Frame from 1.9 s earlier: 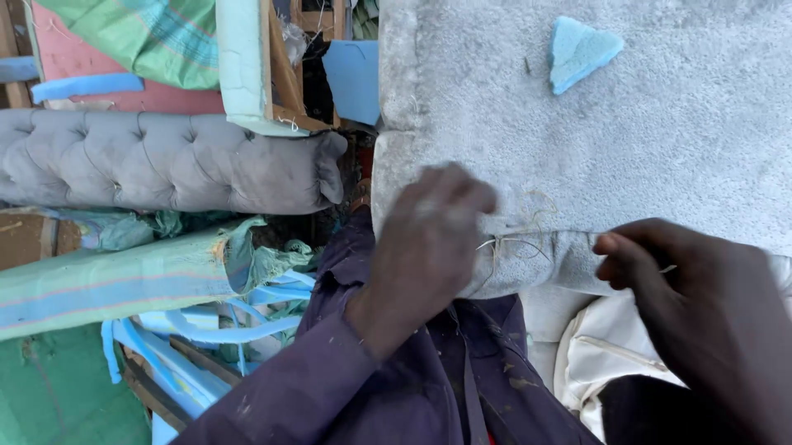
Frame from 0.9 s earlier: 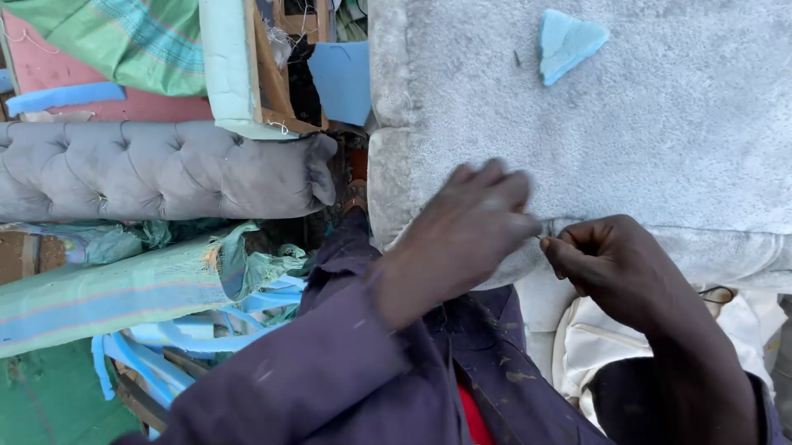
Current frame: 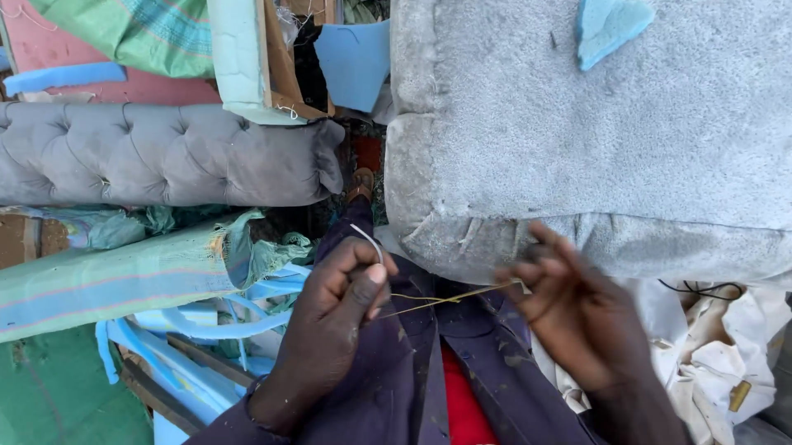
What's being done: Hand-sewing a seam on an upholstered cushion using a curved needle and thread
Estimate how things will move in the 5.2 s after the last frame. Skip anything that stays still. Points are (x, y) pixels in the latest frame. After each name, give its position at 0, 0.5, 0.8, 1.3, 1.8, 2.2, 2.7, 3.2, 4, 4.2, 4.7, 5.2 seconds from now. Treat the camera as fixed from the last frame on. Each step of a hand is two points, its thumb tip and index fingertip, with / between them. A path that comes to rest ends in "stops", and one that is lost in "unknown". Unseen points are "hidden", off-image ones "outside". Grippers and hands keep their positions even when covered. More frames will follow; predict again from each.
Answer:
curved metal needle: (370, 240) (508, 218) (505, 219) (499, 219) (520, 218) (549, 225) (546, 220) (607, 273) (457, 270) (484, 226) (514, 224) (519, 232)
yellowish sewing thread: (445, 299) (561, 247) (522, 270) (516, 274) (527, 262) (539, 251) (539, 251) (537, 245) (533, 234) (528, 240) (521, 282) (529, 289)
left hand: (386, 267)/(398, 279) (478, 231)/(477, 245) (472, 236)/(475, 258) (473, 237)/(475, 247) (510, 224)/(509, 232) (481, 230)/(487, 230) (532, 208)/(532, 206) (576, 266)/(590, 263) (450, 269)/(477, 269) (473, 239)/(488, 223) (486, 243)/(482, 263) (507, 255)/(503, 246)
right hand: (553, 248)/(520, 234) (575, 254)/(549, 267) (562, 263)/(538, 279) (566, 269)/(545, 282) (544, 278)/(523, 282) (719, 294)/(625, 322) (548, 230)/(567, 243) (593, 279)/(596, 325) (581, 244)/(558, 266) (602, 241)/(572, 259) (568, 282)/(538, 287) (561, 285)/(533, 290)

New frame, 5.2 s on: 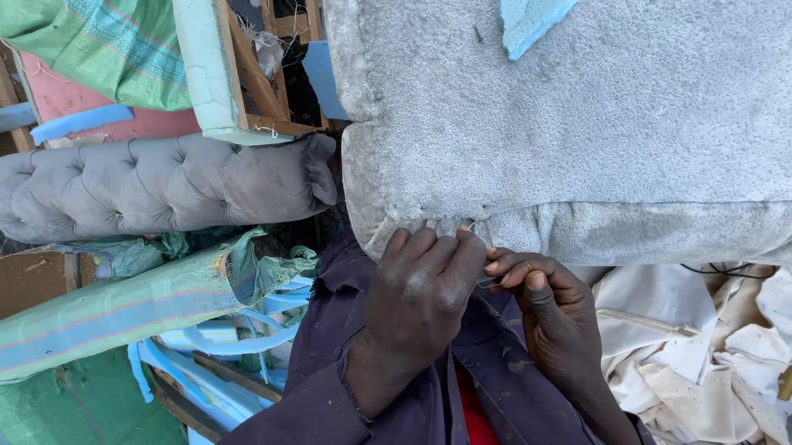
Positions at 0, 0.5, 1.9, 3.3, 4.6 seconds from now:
curved metal needle: (470, 227) (469, 223) (521, 215) (407, 302) (470, 217)
yellowish sewing thread: (493, 284) (484, 290) (521, 220) (437, 324) (498, 248)
left hand: (475, 251)/(470, 242) (457, 232)/(465, 235) (486, 228)/(487, 227) (392, 286)/(411, 303) (451, 228)/(457, 236)
right hand: (533, 277)/(507, 285) (532, 274)/(504, 282) (540, 211)/(555, 235) (546, 256)/(513, 258) (512, 272)/(492, 282)

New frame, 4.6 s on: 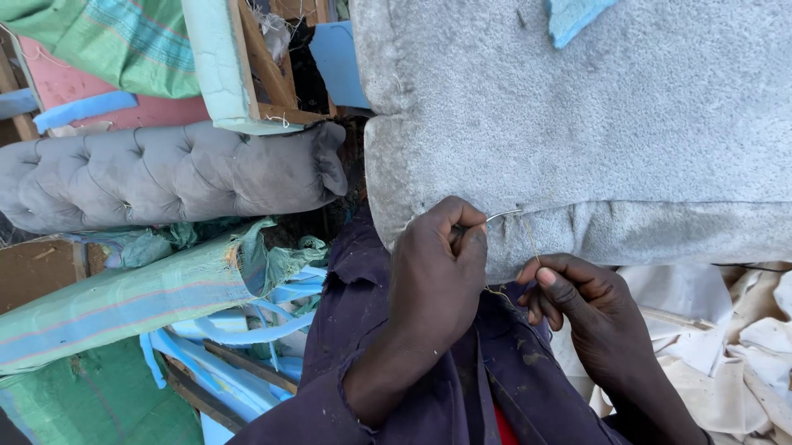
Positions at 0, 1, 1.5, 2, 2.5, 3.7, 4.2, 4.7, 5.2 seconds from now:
curved metal needle: (500, 215) (578, 202) (522, 168) (458, 128) (448, 242) (506, 218) (512, 221) (506, 216) (501, 221)
yellowish sewing thread: (530, 247) hidden hidden (509, 207) (513, 258) (533, 241) (540, 273) (529, 280) (520, 291)
left hand: (480, 225)/(486, 234) (525, 217)/(535, 196) (538, 206)/(553, 191) (493, 156)/(500, 158) (467, 271)/(502, 284) (490, 234)/(495, 226) (502, 241)/(508, 234) (499, 222)/(502, 228) (484, 246)/(472, 248)
right hand: (540, 270)/(518, 280) (655, 187)/(639, 194) (564, 231)/(603, 252) (595, 254)/(554, 219) (551, 269)/(514, 242) (621, 245)/(585, 274) (579, 302)/(546, 310) (569, 300)/(540, 306) (529, 302)/(510, 304)

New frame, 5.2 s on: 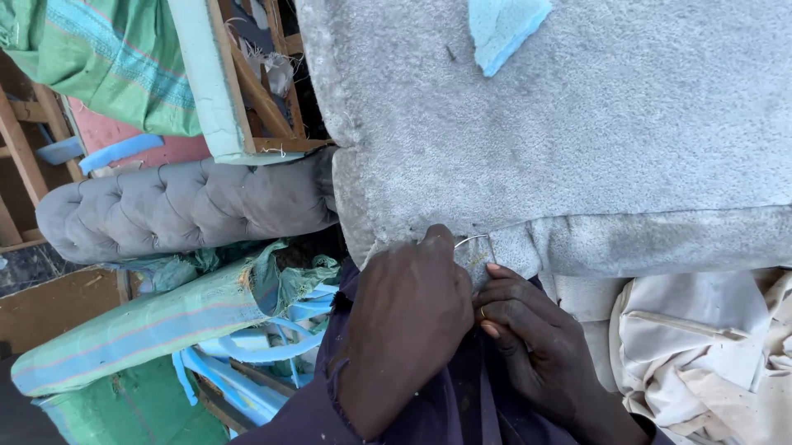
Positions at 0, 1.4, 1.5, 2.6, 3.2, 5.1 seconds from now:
curved metal needle: (468, 240) (516, 217) (535, 215) (476, 233) (477, 230) (546, 217)
yellowish sewing thread: (481, 309) hidden hidden (500, 301) (512, 321) (371, 230)
left hand: (452, 265)/(443, 267) (509, 224)/(508, 205) (520, 215)/(520, 207) (446, 256)/(450, 249) (456, 256)/(457, 278) (488, 233)/(492, 238)
right hand: (489, 320)/(474, 322) (531, 212)/(537, 215) (535, 216)/(543, 220) (571, 287)/(548, 276) (537, 319)/(514, 310) (573, 172)/(585, 174)

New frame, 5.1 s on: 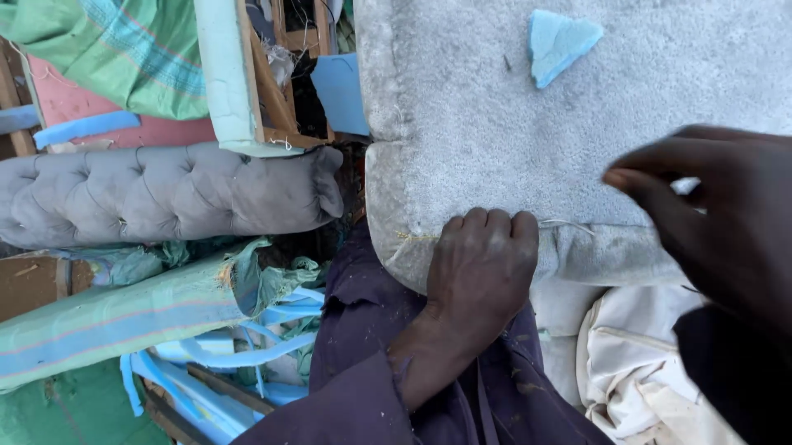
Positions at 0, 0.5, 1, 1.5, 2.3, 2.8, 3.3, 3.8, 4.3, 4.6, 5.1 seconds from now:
curved metal needle: (569, 225) (509, 255) (447, 286) (470, 238) (514, 235) (510, 234) (525, 240) (516, 239) (519, 236) (530, 239) (551, 236)
yellowish sewing thread: (415, 237) (415, 237) (529, 279) (547, 236) (606, 253) (618, 268) (541, 284) (554, 279) (550, 280) (541, 302) (533, 275)
left hand: (512, 237)/(515, 242) (553, 245)/(568, 233) (466, 302)/(489, 317) (467, 251)/(472, 230) (493, 255)/(498, 274) (498, 247)/(502, 252) (518, 255)/(517, 247) (504, 258)/(504, 258) (505, 246)/(511, 257) (528, 245)/(529, 244) (505, 262)/(508, 253)
right hand: (604, 184)/(610, 187) (570, 261)/(616, 279) (523, 298)/(488, 279) (592, 255)/(561, 269) (665, 225)/(641, 238) (649, 267)/(613, 273) (537, 309)/(522, 299) (557, 311)/(533, 306) (555, 309)/(532, 306) (539, 313)/(527, 302) (494, 406)/(495, 330)

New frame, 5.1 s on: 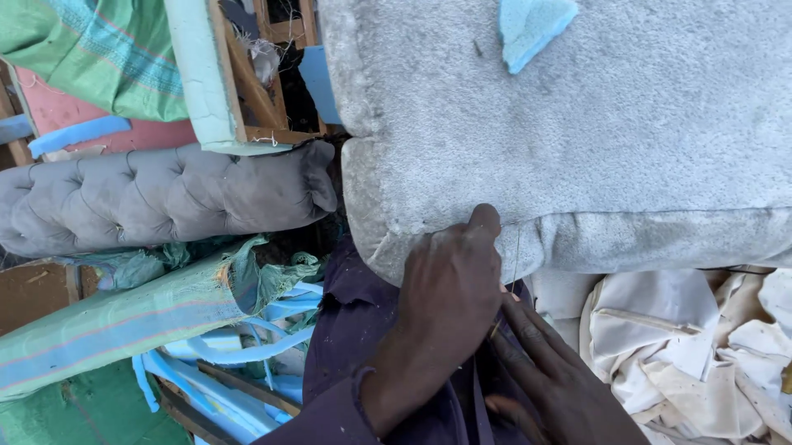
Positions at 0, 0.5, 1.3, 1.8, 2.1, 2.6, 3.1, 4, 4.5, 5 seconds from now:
curved metal needle: (535, 227) (555, 222) (558, 239) (656, 250) (398, 273) (508, 218) (506, 227) (521, 236) (563, 222) (542, 223)
yellowish sewing thread: (515, 269) (517, 259) (522, 242) (494, 267) (474, 286) (515, 250) (539, 273) (536, 266) (523, 273) (509, 281)
left hand: (489, 256)/(493, 246) (497, 246)/(496, 230) (478, 200)/(553, 178) (604, 258)/(656, 244) (417, 282)/(432, 300) (483, 235)/(485, 234) (485, 248)/(488, 251) (521, 245)/(512, 239) (516, 229)/(532, 211) (524, 212)/(524, 215)
right hand: (486, 400)/(483, 324) (601, 194)/(595, 206) (573, 262)/(620, 293) (693, 285)/(662, 325) (531, 271)/(496, 245) (608, 236)/(573, 248) (639, 213)/(611, 238) (575, 270)/(545, 276) (571, 369)/(557, 331) (548, 232)/(605, 255)

